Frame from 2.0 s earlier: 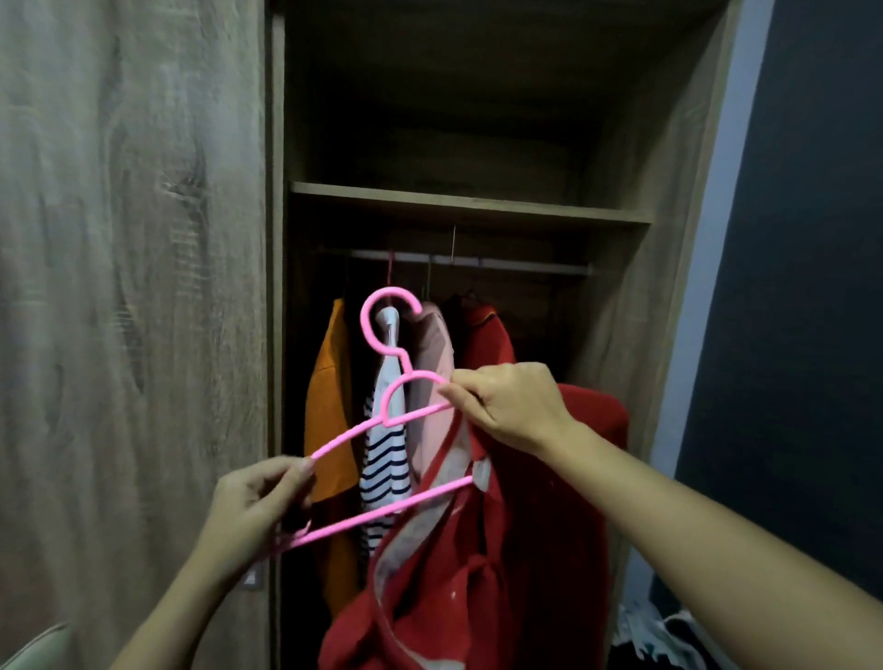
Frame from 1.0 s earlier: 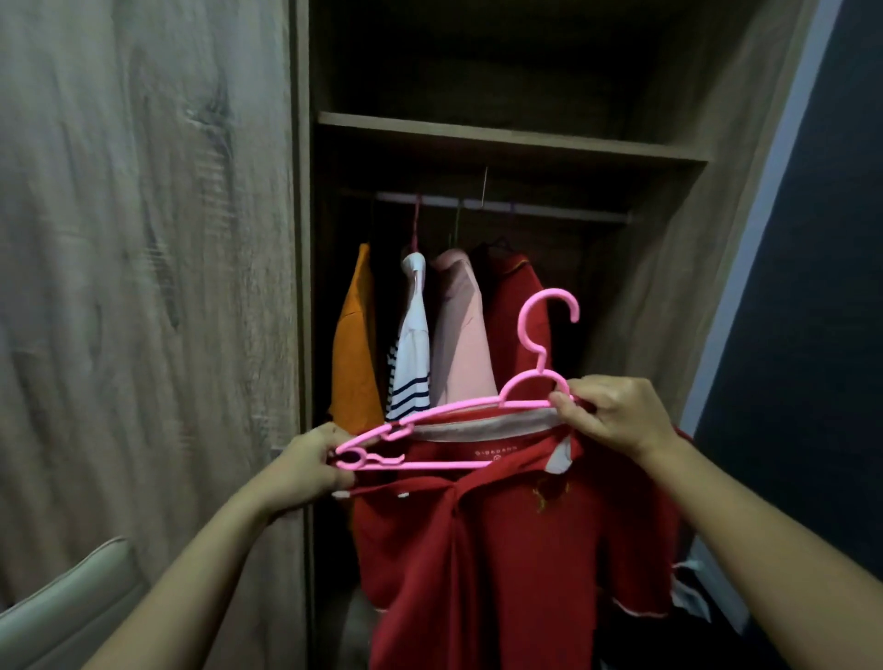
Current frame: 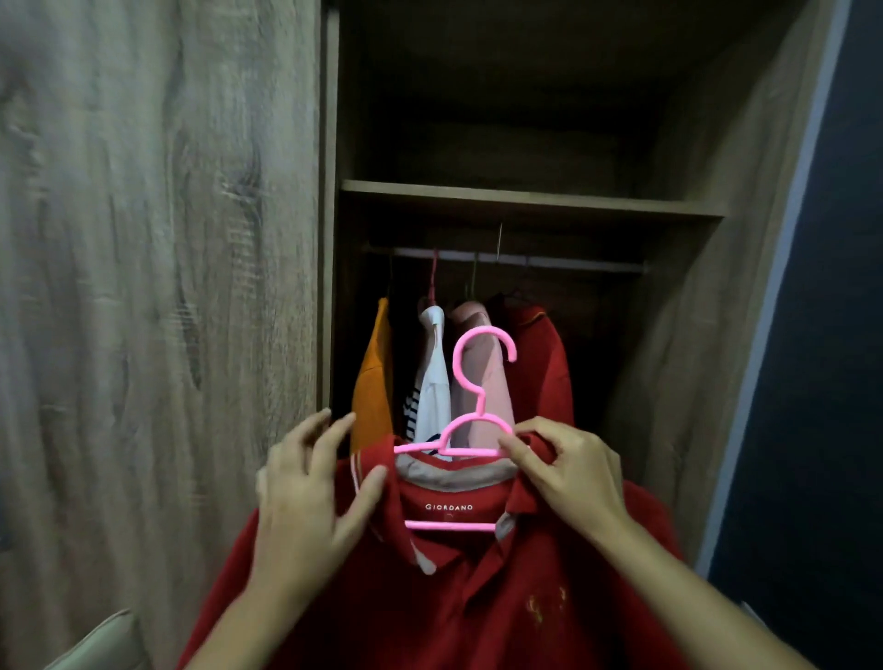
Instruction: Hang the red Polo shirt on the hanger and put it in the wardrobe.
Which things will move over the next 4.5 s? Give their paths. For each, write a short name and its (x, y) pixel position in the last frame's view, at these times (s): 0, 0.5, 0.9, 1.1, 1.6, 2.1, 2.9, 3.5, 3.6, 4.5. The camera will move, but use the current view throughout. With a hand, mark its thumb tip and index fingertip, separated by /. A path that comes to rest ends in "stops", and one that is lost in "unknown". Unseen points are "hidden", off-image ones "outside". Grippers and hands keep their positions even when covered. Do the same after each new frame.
red polo shirt: (448, 601) (446, 590) (432, 590) (438, 583) (480, 557) (605, 478) (623, 330) (615, 338) (619, 342) (671, 333)
pink plastic hanger: (476, 446) (452, 426) (448, 421) (454, 419) (510, 397) (615, 361) (608, 290) (590, 298) (591, 300) (619, 294)
left hand: (384, 473)/(362, 428) (363, 450)/(364, 422) (357, 438)/(374, 425) (341, 448)/(343, 444) (408, 429)/(387, 439) (571, 426)/(545, 443) (619, 352)/(610, 311) (616, 363)/(594, 331) (620, 356)/(600, 337) (531, 363)/(514, 344)
right hand: (505, 437)/(509, 430) (520, 429)/(513, 407) (549, 434)/(545, 444) (547, 434)/(551, 438) (555, 411)/(558, 406) (571, 368)/(562, 381) (584, 305)/(582, 301) (579, 318)/(571, 311) (577, 318)/(571, 315) (563, 321)/(563, 300)

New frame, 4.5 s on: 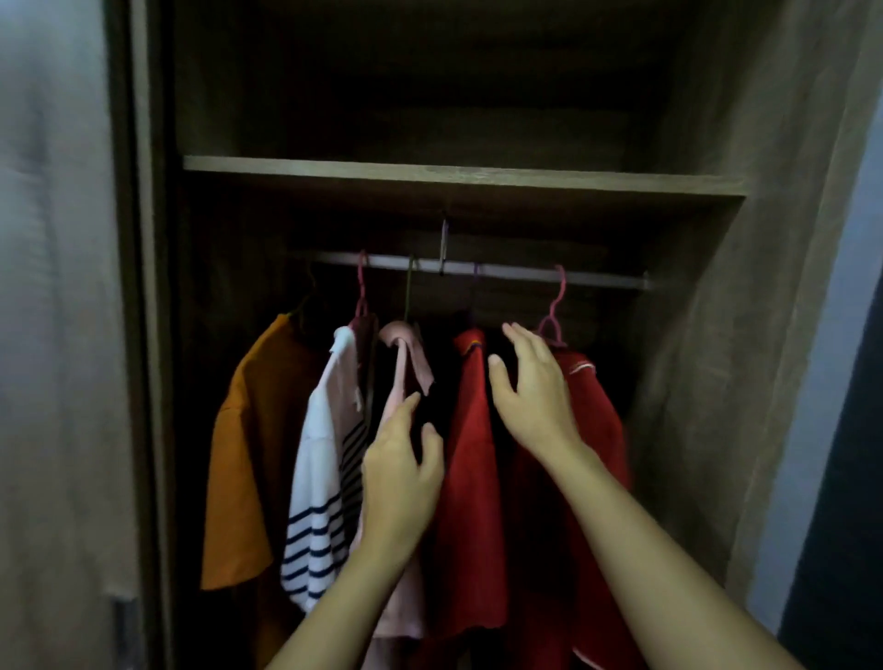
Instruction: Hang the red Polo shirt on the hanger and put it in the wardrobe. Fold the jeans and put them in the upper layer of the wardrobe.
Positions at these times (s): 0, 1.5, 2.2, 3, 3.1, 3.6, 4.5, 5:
right hand: (484, 360)/(495, 327) outside outside (219, 138)/(227, 157) (218, 145)/(216, 147) (245, 125)/(235, 164) outside (28, 57)/(154, 119)

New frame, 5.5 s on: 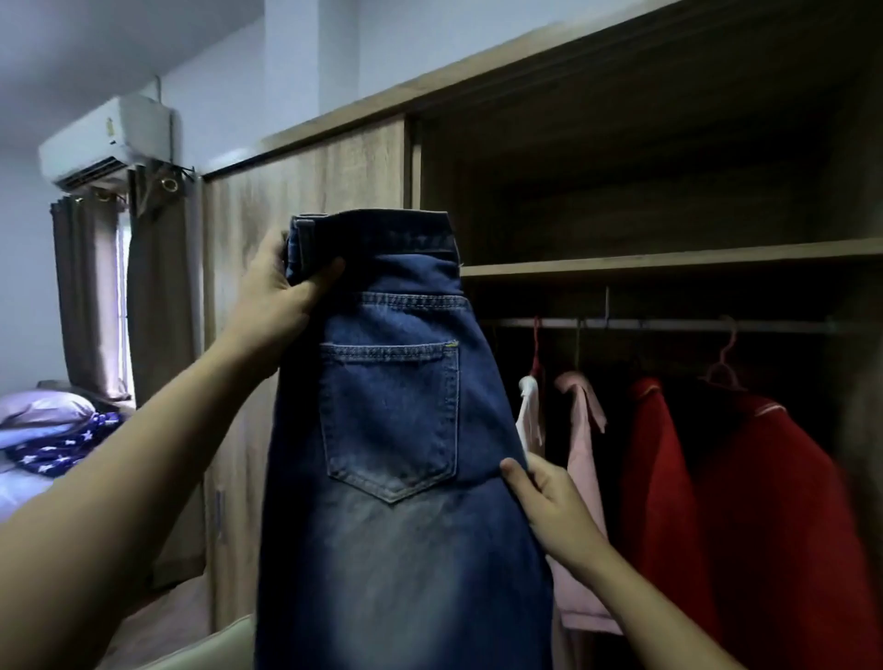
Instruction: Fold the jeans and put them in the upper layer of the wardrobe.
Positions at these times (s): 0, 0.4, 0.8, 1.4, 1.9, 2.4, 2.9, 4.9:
blue jeans: (400, 470) (380, 491) (400, 530) (420, 571) (397, 579) (386, 579) (388, 544) (364, 641)
left hand: (340, 261)/(325, 236) (326, 290)/(315, 263) (261, 430)/(325, 465) (352, 448)/(361, 470) (300, 441)/(310, 454) (315, 470)/(305, 425) (316, 412)/(302, 379) (260, 570)/(256, 463)
right hand: (498, 453)/(483, 472) (459, 481)/(453, 477) (468, 421)/(460, 429) (522, 483)/(510, 478) (480, 478)/(480, 438) (479, 463)/(480, 427) (481, 564)/(452, 530) (484, 520)/(440, 511)

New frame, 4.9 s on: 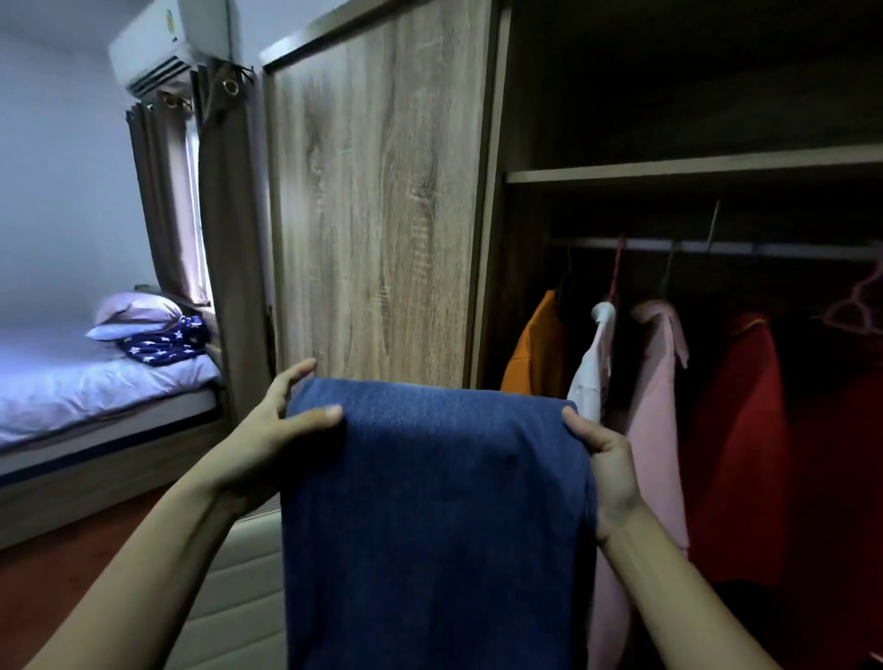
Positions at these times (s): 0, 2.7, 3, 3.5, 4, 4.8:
blue jeans: (439, 525) (417, 526) (414, 507) (415, 515) (398, 527) (528, 424)
left hand: (342, 450)/(332, 355) (335, 455)/(325, 392) (330, 460)/(325, 365) (314, 389)/(322, 394) (322, 390)/(334, 419) (460, 392)/(433, 355)
right hand: (570, 430)/(516, 419) (510, 481)/(535, 398) (520, 438)/(535, 396) (527, 382)/(527, 377) (497, 482)/(503, 462) (625, 440)/(651, 388)

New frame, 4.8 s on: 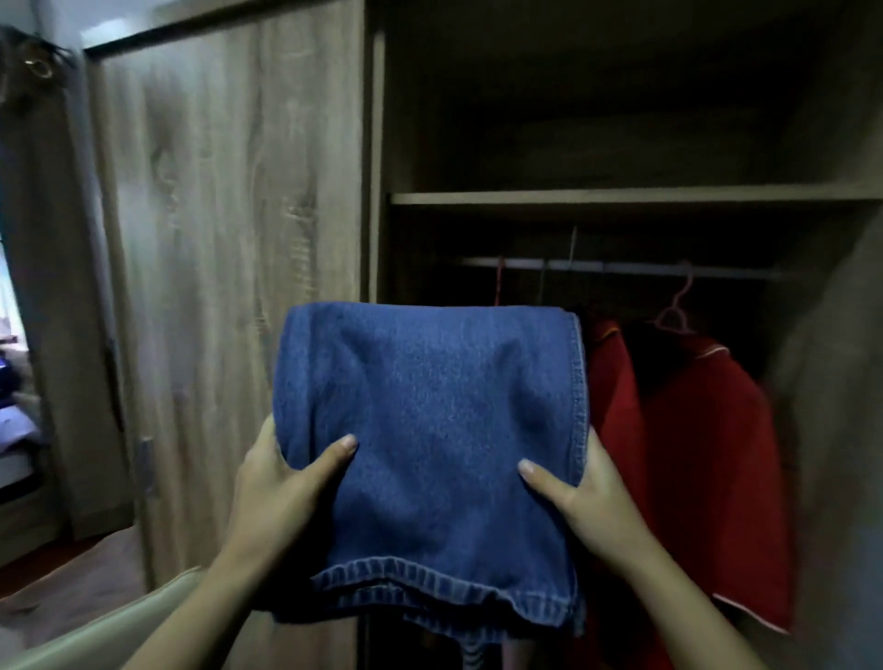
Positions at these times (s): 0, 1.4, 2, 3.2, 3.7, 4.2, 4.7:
blue jeans: (432, 456) (669, 201) (668, 178) (700, 161) (702, 163) (692, 170) (683, 162)
left hand: (358, 432)/(325, 393) (637, 208)/(635, 127) (602, 182)/(633, 135) (630, 178)/(674, 126) (617, 176)/(640, 138) (589, 177)/(646, 140) (568, 180)/(597, 125)
right hand: (523, 457)/(542, 404) (697, 148)/(693, 139) (721, 209)/(705, 109) (807, 170)/(739, 117) (827, 173)/(799, 119) (823, 164)/(775, 128) (832, 205)/(809, 117)

